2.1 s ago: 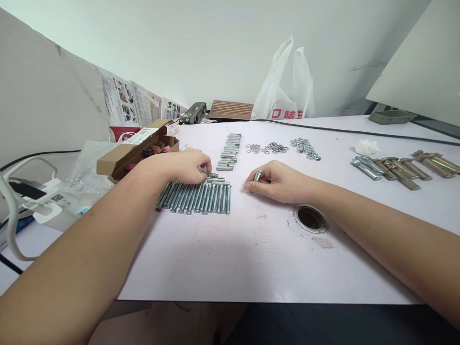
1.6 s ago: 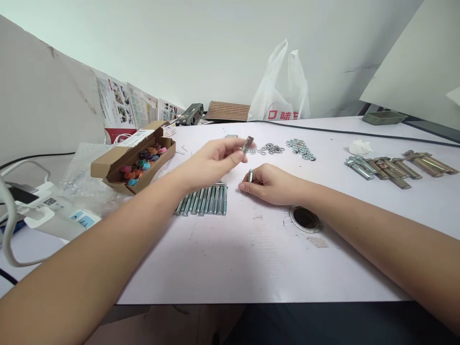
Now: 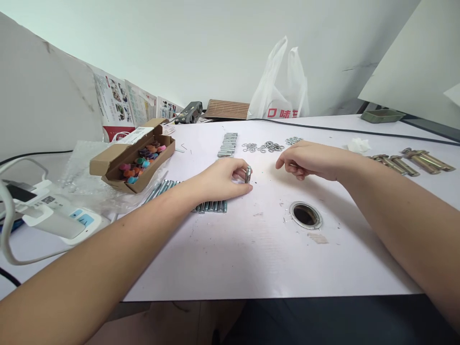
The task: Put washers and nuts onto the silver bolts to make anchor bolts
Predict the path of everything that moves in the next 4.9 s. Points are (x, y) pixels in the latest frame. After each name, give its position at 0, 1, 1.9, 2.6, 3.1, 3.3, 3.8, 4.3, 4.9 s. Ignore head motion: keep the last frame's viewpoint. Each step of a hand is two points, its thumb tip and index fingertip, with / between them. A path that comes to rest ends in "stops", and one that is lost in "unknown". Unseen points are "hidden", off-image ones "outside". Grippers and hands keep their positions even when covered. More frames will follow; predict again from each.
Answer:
silver hex nut: hidden hidden hidden hidden hidden hidden hidden (290, 150) (248, 170)
right hand: (280, 166)/(279, 168) (245, 166)/(244, 160) (250, 152)/(252, 153) (245, 160)/(261, 169) (245, 165)/(254, 172) (280, 137)/(292, 148) (301, 157)/(311, 157) (289, 151)/(299, 152) (248, 174)/(247, 173)

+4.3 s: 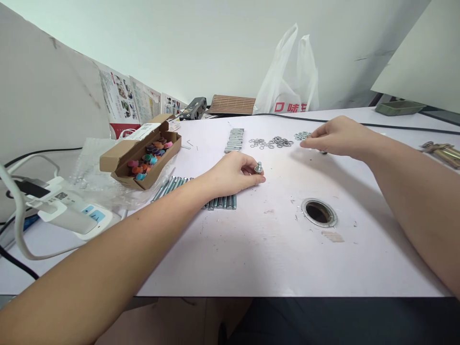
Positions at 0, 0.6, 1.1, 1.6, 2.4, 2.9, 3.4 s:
silver hex nut: (302, 145) (259, 165) stops
right hand: (301, 146)/(311, 147) (260, 169)/(259, 169) (262, 173)/(257, 165) (272, 138)/(293, 168) (269, 138)/(259, 163) (271, 138)/(272, 170) (312, 121)/(326, 136)

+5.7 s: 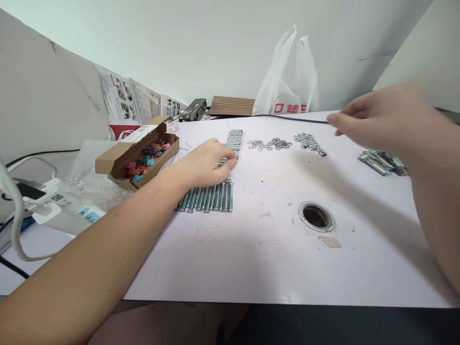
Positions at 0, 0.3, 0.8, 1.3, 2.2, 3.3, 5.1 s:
silver bolt: (231, 197) (231, 197) (230, 199) (234, 202) (245, 190) (267, 187) (255, 180)
silver expansion sleeve: hidden hidden hidden hidden (225, 169) (251, 167) (257, 178)
left hand: (234, 163)/(234, 168) (225, 161)/(234, 160) (225, 160)/(234, 163) (219, 174)/(221, 177) (228, 168)/(224, 172) (257, 155)/(253, 164) (261, 187)/(260, 186)
right hand: (333, 119)/(342, 130) (234, 202)/(238, 192) (232, 212)/(251, 206) (241, 214)/(264, 217) (257, 203)/(266, 212) (260, 184)/(283, 190) (292, 144)/(296, 154)

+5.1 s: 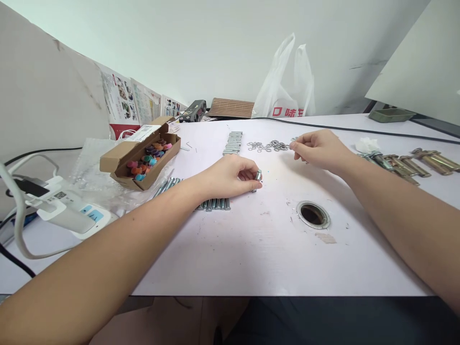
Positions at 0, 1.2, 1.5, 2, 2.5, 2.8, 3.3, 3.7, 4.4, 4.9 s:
flat washer: (293, 143) (255, 166) (259, 166) (254, 169) stops
split spring washer: hidden hidden hidden hidden (261, 149) (259, 143) (257, 163) (256, 167) hidden hidden
silver hex nut: hidden hidden hidden hidden hidden hidden hidden hidden (303, 152) (265, 154)
left hand: (262, 187)/(260, 186) (260, 179)/(260, 176) (261, 178)/(257, 177) (260, 181)/(252, 179) (258, 181)/(253, 178) (259, 181)/(253, 178) (259, 180)/(255, 178) (259, 181)/(251, 179) (259, 182)/(251, 180) (261, 181)/(255, 180)
right hand: (291, 146)/(294, 155) (248, 163)/(275, 170) (252, 161)/(273, 172) (262, 152)/(264, 154) (262, 151)/(261, 153) (262, 141)/(261, 148) (256, 160)/(259, 172) (310, 144)/(312, 150) (305, 155)/(310, 156) (268, 159)/(266, 157)

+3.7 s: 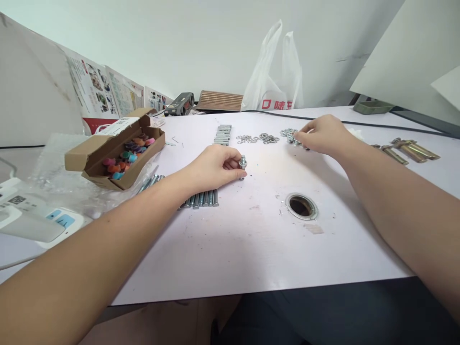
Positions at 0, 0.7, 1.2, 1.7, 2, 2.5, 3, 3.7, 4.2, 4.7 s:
silver hex nut: hidden (291, 144) (251, 146) (243, 157) stops
right hand: (297, 136)/(299, 142) (293, 147)/(298, 149) (255, 151)/(252, 150) (244, 164)/(244, 161) (247, 160)/(252, 163) (240, 162)/(242, 163) (241, 165)/(241, 161) (259, 148)/(252, 129) unknown

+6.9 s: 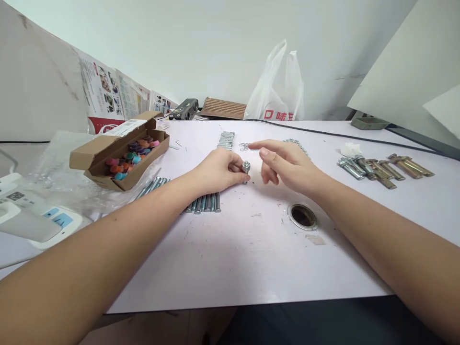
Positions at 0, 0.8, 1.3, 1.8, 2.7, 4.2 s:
silver bolt: (246, 172) (246, 172) (294, 162) hidden hidden hidden
silver hex nut: (247, 166) (247, 163) (292, 149) hidden hidden hidden
silver bolt: (218, 202) (218, 202) (218, 202) (218, 202) (218, 202) (237, 177)
left hand: (251, 178)/(240, 179) (249, 177)/(246, 177) (255, 181)/(249, 177) (219, 159)/(214, 164) (219, 181)/(216, 183) (241, 150)/(239, 160)
right hand: (258, 149)/(258, 170) (246, 166)/(248, 171) (287, 153)/(313, 165) (336, 151)/(358, 154) (291, 144)/(291, 151) (240, 186)/(243, 197)

